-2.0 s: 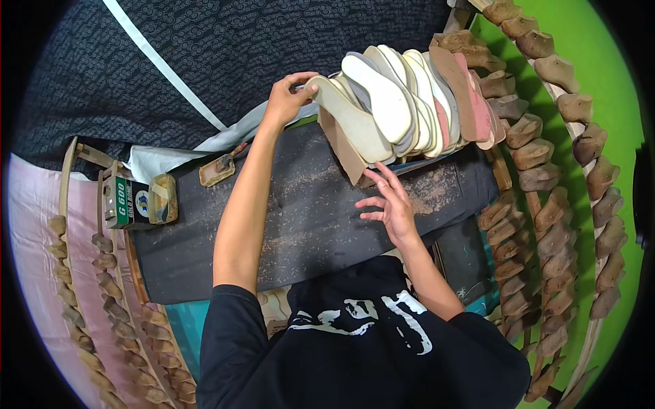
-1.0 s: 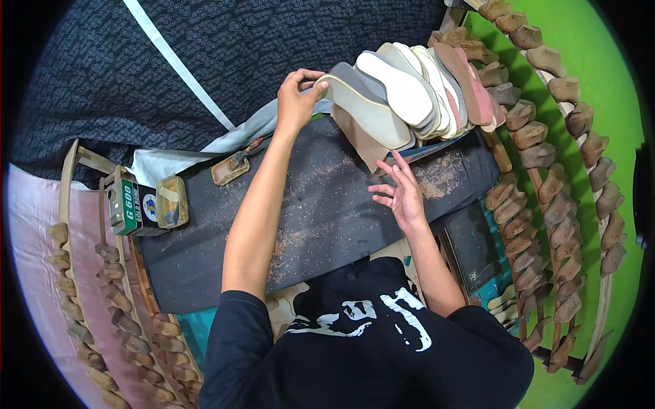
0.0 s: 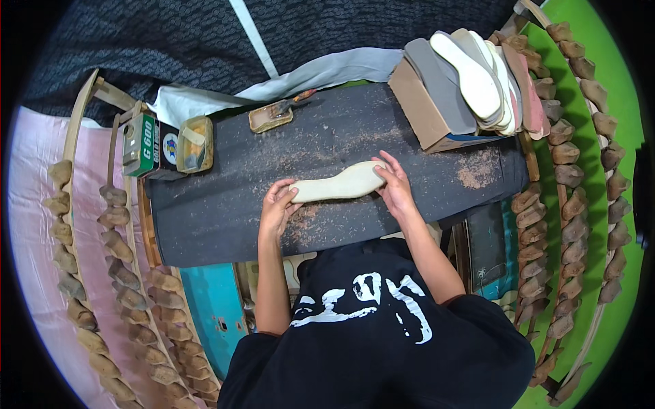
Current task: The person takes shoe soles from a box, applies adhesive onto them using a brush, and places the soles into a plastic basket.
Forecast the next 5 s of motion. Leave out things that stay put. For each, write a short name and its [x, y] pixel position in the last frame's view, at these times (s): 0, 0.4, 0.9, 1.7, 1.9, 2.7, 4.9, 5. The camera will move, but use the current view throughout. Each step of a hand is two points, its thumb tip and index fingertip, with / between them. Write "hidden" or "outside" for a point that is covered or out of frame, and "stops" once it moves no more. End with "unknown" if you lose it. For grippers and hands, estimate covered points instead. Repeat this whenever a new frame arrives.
pink and cream shoe sole: [339, 185] [314, 188] [304, 185] [303, 190] [302, 190] [302, 190] [312, 200] [311, 198]
glue brush with red tip: [293, 101] [293, 101] [293, 101] [293, 101] [293, 101] [287, 96] [346, 189] [347, 188]
left hand: [294, 189]/[293, 181] [271, 199]/[274, 187] [272, 205]/[267, 201] [284, 201]/[285, 201] [269, 174]/[268, 167] [268, 132]/[256, 114] [297, 199]/[274, 196] [298, 198]/[275, 195]
right hand: [378, 165]/[379, 154] [359, 180]/[353, 168] [339, 175]/[343, 172] [316, 189]/[312, 176] [316, 157]/[318, 145] [292, 94]/[291, 93] [342, 191]/[346, 186] [343, 190]/[347, 186]

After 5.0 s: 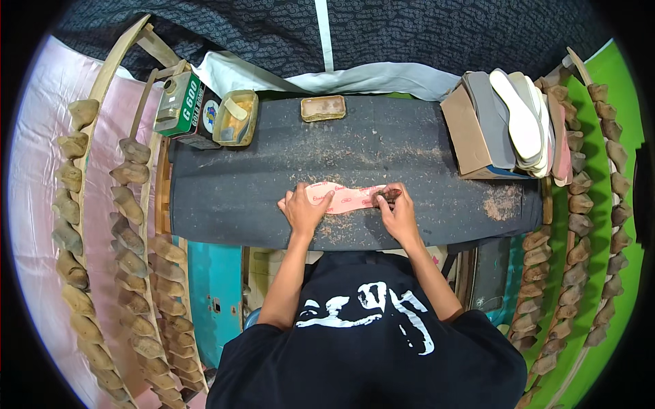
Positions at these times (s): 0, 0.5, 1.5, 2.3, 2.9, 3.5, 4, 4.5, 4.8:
pink and cream shoe sole: [346, 198] [345, 198] [347, 194] [343, 193] [337, 187] [347, 191] [365, 181] [353, 185] [337, 186]
glue brush with red tip: [387, 195] [385, 195] [382, 191] [349, 191] [338, 175] [359, 161] [333, 181] [311, 173] [344, 152]
left hand: [330, 195]/[307, 187] [330, 195]/[307, 189] [331, 211]/[311, 178] [333, 210]/[314, 179] [331, 204]/[319, 176] [334, 204]/[319, 176] [335, 201]/[314, 184] stops
right hand: [380, 197]/[384, 193] [381, 197]/[385, 193] [376, 193]/[379, 189] [349, 195]/[351, 189] [335, 182]/[337, 174] [349, 168]/[351, 162] [332, 188]/[328, 180] [316, 177]/[315, 167] [334, 159]/[339, 152]

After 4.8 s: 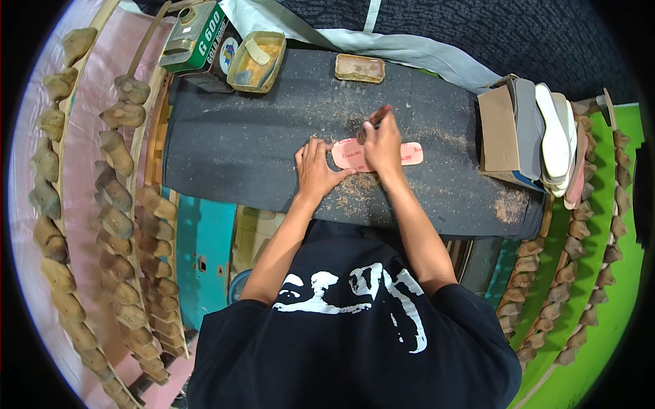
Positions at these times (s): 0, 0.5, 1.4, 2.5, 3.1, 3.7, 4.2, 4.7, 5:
pink and cream shoe sole: [361, 154] [362, 153] [372, 153] [375, 153] [373, 151] [374, 154] [365, 153] [374, 154] [370, 161]
glue brush with red tip: [375, 120] [371, 126] [323, 157] [352, 159] [375, 158] [360, 167] [402, 166] [372, 175] [431, 152]
left hand: [352, 172]/[330, 147] [346, 171]/[326, 149] [336, 169]/[335, 146] [340, 174]/[334, 149] [340, 175]/[330, 149] [341, 174]/[332, 148] [337, 174]/[327, 149] [347, 177]/[340, 138] [351, 180]/[350, 145]
right hand: [363, 125]/[370, 119] [367, 136]/[368, 125] [331, 163]/[332, 152] [355, 165]/[355, 157] [372, 162]/[376, 160] [365, 172]/[367, 168] [404, 179]/[407, 162] [379, 182]/[378, 165] [421, 153]/[423, 151]

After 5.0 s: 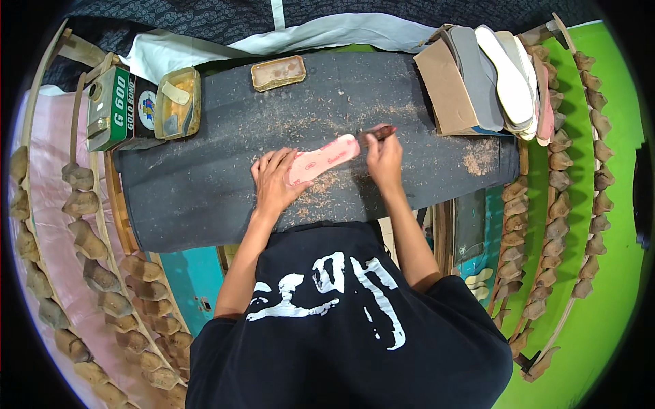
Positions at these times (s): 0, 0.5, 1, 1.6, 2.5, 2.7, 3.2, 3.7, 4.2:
pink and cream shoe sole: [319, 161] [322, 165] [323, 166] [321, 165] [324, 153] [315, 152] [335, 150] [342, 148] [349, 162]
glue brush with red tip: [378, 133] [383, 126] [358, 139] [344, 161] [341, 132] [320, 137] [283, 146] [301, 123] [318, 127]
left hand: [307, 186]/[294, 153] [315, 189]/[304, 155] [315, 188]/[303, 155] [314, 187]/[303, 155] [296, 176]/[284, 155] [293, 173]/[282, 159] [293, 168]/[281, 163] [295, 168]/[275, 163] [297, 169]/[285, 157]
right hand: [367, 137]/[369, 135] [373, 130]/[377, 125] [358, 144]/[358, 138] [351, 165]/[344, 154] [332, 139]/[335, 134] [319, 142]/[322, 136] [285, 149]/[287, 140] [292, 131]/[299, 123] [308, 129]/[316, 126]

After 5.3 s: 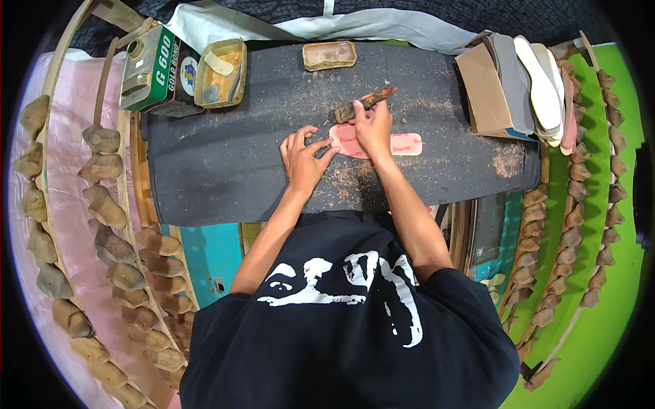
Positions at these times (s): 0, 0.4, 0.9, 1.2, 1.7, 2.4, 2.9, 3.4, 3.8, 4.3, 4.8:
pink and cream shoe sole: [357, 142] [387, 139] [375, 140] [372, 144] [369, 147] [368, 137] [358, 140] [370, 138] stops
glue brush with red tip: [365, 103] [352, 119] [378, 152] [449, 133] [446, 119] [376, 145] [379, 137] [426, 121] [455, 121] [450, 113] [437, 111]
left hand: [338, 152]/[329, 143] [338, 151]/[324, 145] [346, 165]/[347, 123] [346, 170]/[339, 124] [344, 168]/[335, 128] [351, 163]/[337, 129] [352, 162]/[337, 128] [350, 162]/[337, 127] [349, 161]/[337, 127] [348, 162]/[335, 127] [344, 164]/[335, 128]
right hand: [346, 108]/[353, 105] [350, 119]/[356, 114] [374, 155]/[376, 147] [438, 132]/[442, 127] [435, 119]/[441, 114] [373, 148]/[373, 140] [380, 137]/[380, 129] [420, 123]/[423, 117] [445, 121]/[449, 116] [439, 113]/[443, 109] [428, 113]/[439, 104]

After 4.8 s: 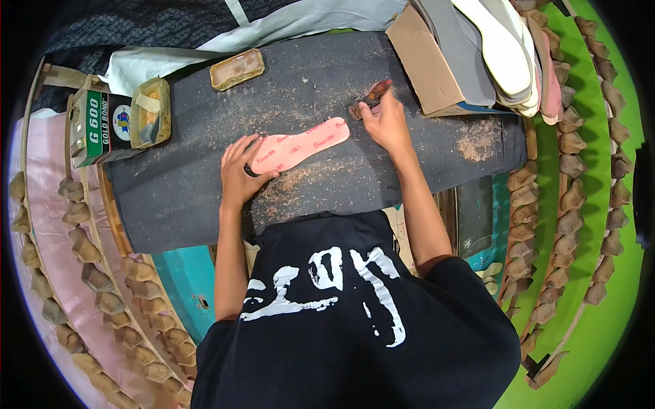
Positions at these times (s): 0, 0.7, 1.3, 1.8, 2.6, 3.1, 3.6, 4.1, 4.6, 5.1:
glue brush with red tip: [370, 99] [347, 120] [363, 107] [352, 135] [381, 126] [344, 153] [321, 158] [330, 142] [299, 125] [341, 135]
right hand: [359, 103]/[372, 91] [347, 124]/[345, 113] [358, 119]/[358, 108] [347, 145]/[343, 135] [370, 129]/[371, 122] [348, 164]/[339, 152] [333, 164]/[323, 152] [326, 147]/[327, 135] [286, 135]/[295, 124] [340, 131]/[347, 124]

